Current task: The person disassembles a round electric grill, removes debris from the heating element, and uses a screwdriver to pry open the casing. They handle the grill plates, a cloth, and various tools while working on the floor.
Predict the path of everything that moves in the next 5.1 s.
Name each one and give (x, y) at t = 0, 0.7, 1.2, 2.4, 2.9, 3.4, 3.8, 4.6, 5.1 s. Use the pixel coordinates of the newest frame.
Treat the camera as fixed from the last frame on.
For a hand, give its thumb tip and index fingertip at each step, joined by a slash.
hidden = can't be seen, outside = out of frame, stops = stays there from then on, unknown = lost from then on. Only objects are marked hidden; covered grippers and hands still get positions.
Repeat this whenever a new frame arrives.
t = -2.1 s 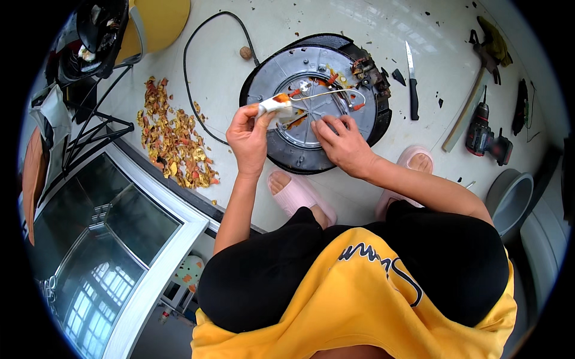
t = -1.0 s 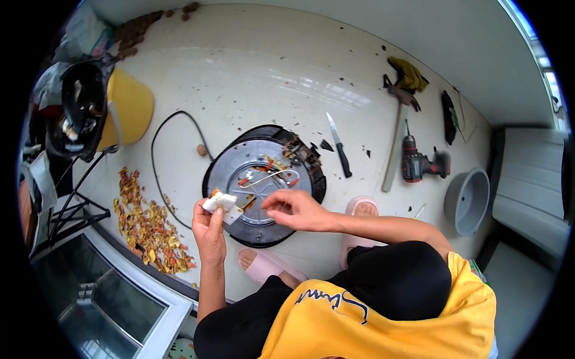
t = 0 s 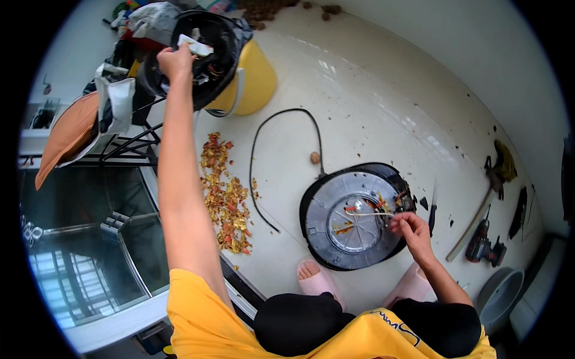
small white plastic piece: (195, 46) (220, 37) stops
black-handled knife: (433, 206) (433, 206) (452, 235) (452, 244) stops
bunch of black plastic fragments: (424, 203) (424, 203) (424, 203) (424, 203) (420, 205) (413, 200) (405, 242) (417, 230) (427, 225)
left hand: (187, 42)/(172, 49) (294, 170)/(296, 166) (416, 217)/(417, 214) (418, 225)/(420, 227) (404, 223)/(410, 227) (402, 229)/(408, 231) (401, 230)/(407, 232) (412, 219)/(417, 223) (424, 213)/(430, 217)
right hand: (401, 221)/(394, 220) (438, 216)/(447, 213) (446, 248)/(451, 247) (431, 216)/(426, 213) (422, 210)/(427, 209) (412, 205)/(416, 202) (413, 221)/(413, 218) (441, 211)/(443, 208) (483, 168)/(485, 166)

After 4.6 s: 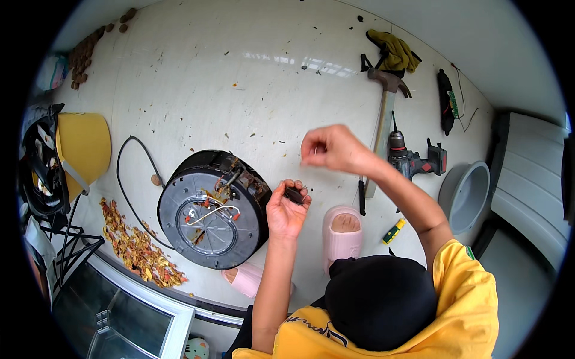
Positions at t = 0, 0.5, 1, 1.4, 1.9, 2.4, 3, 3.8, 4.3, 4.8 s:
bunch of black plastic fragments: (294, 194) (301, 184) (298, 160) (301, 167) (288, 148) (292, 155) (285, 153) (287, 165) (289, 175) (288, 175)
left hand: (281, 185)/(289, 186) (289, 172)/(300, 172) (284, 150)/(297, 145) (289, 157)/(301, 153) (277, 141)/(285, 134) (282, 146)/(290, 141) (273, 145)/(281, 141) (276, 157)/(283, 152) (278, 166)/(284, 163) (278, 167)/(283, 165)
right hand: (308, 162)/(309, 156) (366, 71)/(368, 67) (318, 101)/(320, 99) (357, 26)/(359, 21) (311, 98)/(307, 92) (305, 111)/(306, 110) (291, 114)/(296, 111) (288, 157)/(286, 152) (255, 132)/(257, 126) (240, 137)/(235, 134)

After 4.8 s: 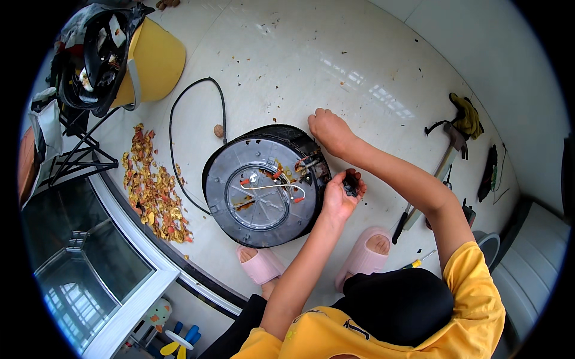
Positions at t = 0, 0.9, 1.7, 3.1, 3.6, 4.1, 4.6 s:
olive-green and black cloth: (466, 117) (466, 117) (466, 117) (466, 117) (466, 117) (459, 108) (402, 98)
bunch of black plastic fragments: (351, 182) (352, 179) (362, 186) (82, 88) hidden hidden hidden
left hand: (345, 171)/(351, 172) (343, 166)/(350, 166) (355, 174)/(362, 175) (68, 93)/(84, 82) (76, 99)/(86, 99) (171, 91)/(182, 88) (370, 46)/(397, 79)
right hand: (322, 131)/(319, 125) (343, 65)/(344, 63) (352, 105)/(351, 103) (390, 184)/(389, 184) (440, 148)/(435, 148) (463, 120)/(468, 122) (443, 104)/(421, 88)

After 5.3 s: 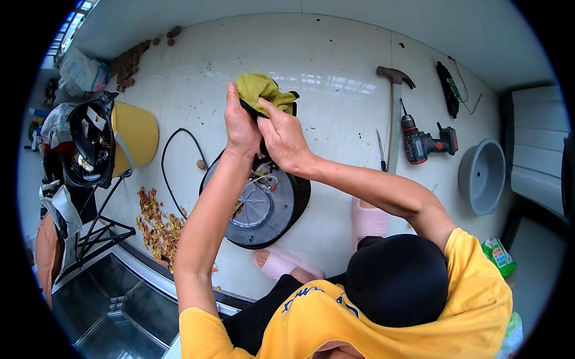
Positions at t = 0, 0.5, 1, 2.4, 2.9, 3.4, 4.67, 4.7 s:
round electric grill with beige lid: (261, 199) (261, 199) (261, 199) (261, 199) (261, 199) (257, 192) (243, 145) (244, 135)
olive-green and black cloth: (264, 95) (282, 73) (305, 96) (299, 95) stops
left hand: (228, 84)/(262, 78) (267, 94)/(289, 85) (275, 81)/(269, 48) (184, 185)/(185, 178) (223, 232)/(232, 228) (222, 231)/(226, 226) (171, 163)/(181, 162) (171, 147)/(181, 147)
right hand: (261, 119)/(258, 104) (294, 37)/(267, 51) (304, 52)/(296, 61) (334, 127)/(331, 117) (323, 167)/(325, 162) (311, 166)/(312, 173) (297, 145)/(291, 157) (296, 145)/(292, 155)

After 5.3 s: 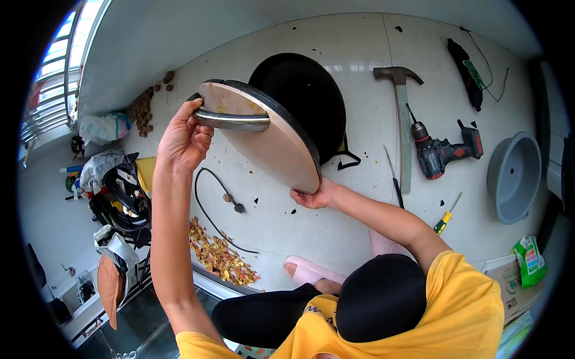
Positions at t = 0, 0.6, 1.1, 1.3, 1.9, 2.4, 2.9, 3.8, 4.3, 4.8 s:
round electric grill with beige lid: (274, 124) (298, 112) (295, 108) (295, 108) (301, 106) (299, 113) (298, 109) (292, 117) (277, 126) (257, 127)
left hand: (197, 96)/(199, 109) (276, 42)/(277, 49) (237, 101)/(231, 98) (237, 136)/(238, 136) (238, 121)/(257, 117) (247, 149)/(260, 143) (252, 147)/(257, 141) (267, 165)/(278, 161) (217, 108)/(223, 109) (299, 137)/(296, 130)
right hand: (299, 173)/(293, 184) (356, 146)/(351, 151) (404, 120)/(403, 117) (395, 137)/(393, 135) (354, 77)/(356, 82) (348, 72)/(350, 76) (347, 75)/(356, 80) (292, 55)/(290, 42) (322, 107)/(332, 110) (343, 147)/(344, 133)

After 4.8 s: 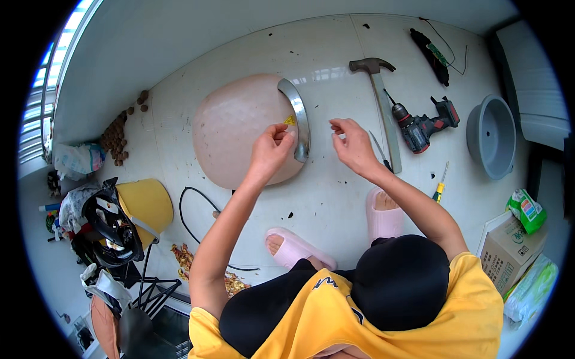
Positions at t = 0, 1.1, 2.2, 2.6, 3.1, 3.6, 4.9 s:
round electric grill with beige lid: (249, 131) (249, 131) (249, 131) (249, 131) (249, 131) (249, 131) (222, 130)
claw hammer: (384, 109) (377, 104) (328, 82) hidden outside (371, 55) (361, 122)
left hand: (292, 132)/(286, 128) (244, 150)/(230, 139) (241, 150)/(202, 152) (237, 156)/(201, 159) (245, 142)/(206, 147) (291, 111)/(262, 99) (121, 137)/(133, 147)
right hand: (336, 136)/(334, 124) (377, 121)/(372, 123) (334, 135)/(341, 133) (291, 5)/(294, 17) (292, 64)/(308, 70) (365, 109)/(367, 120) (362, 138)/(361, 147)

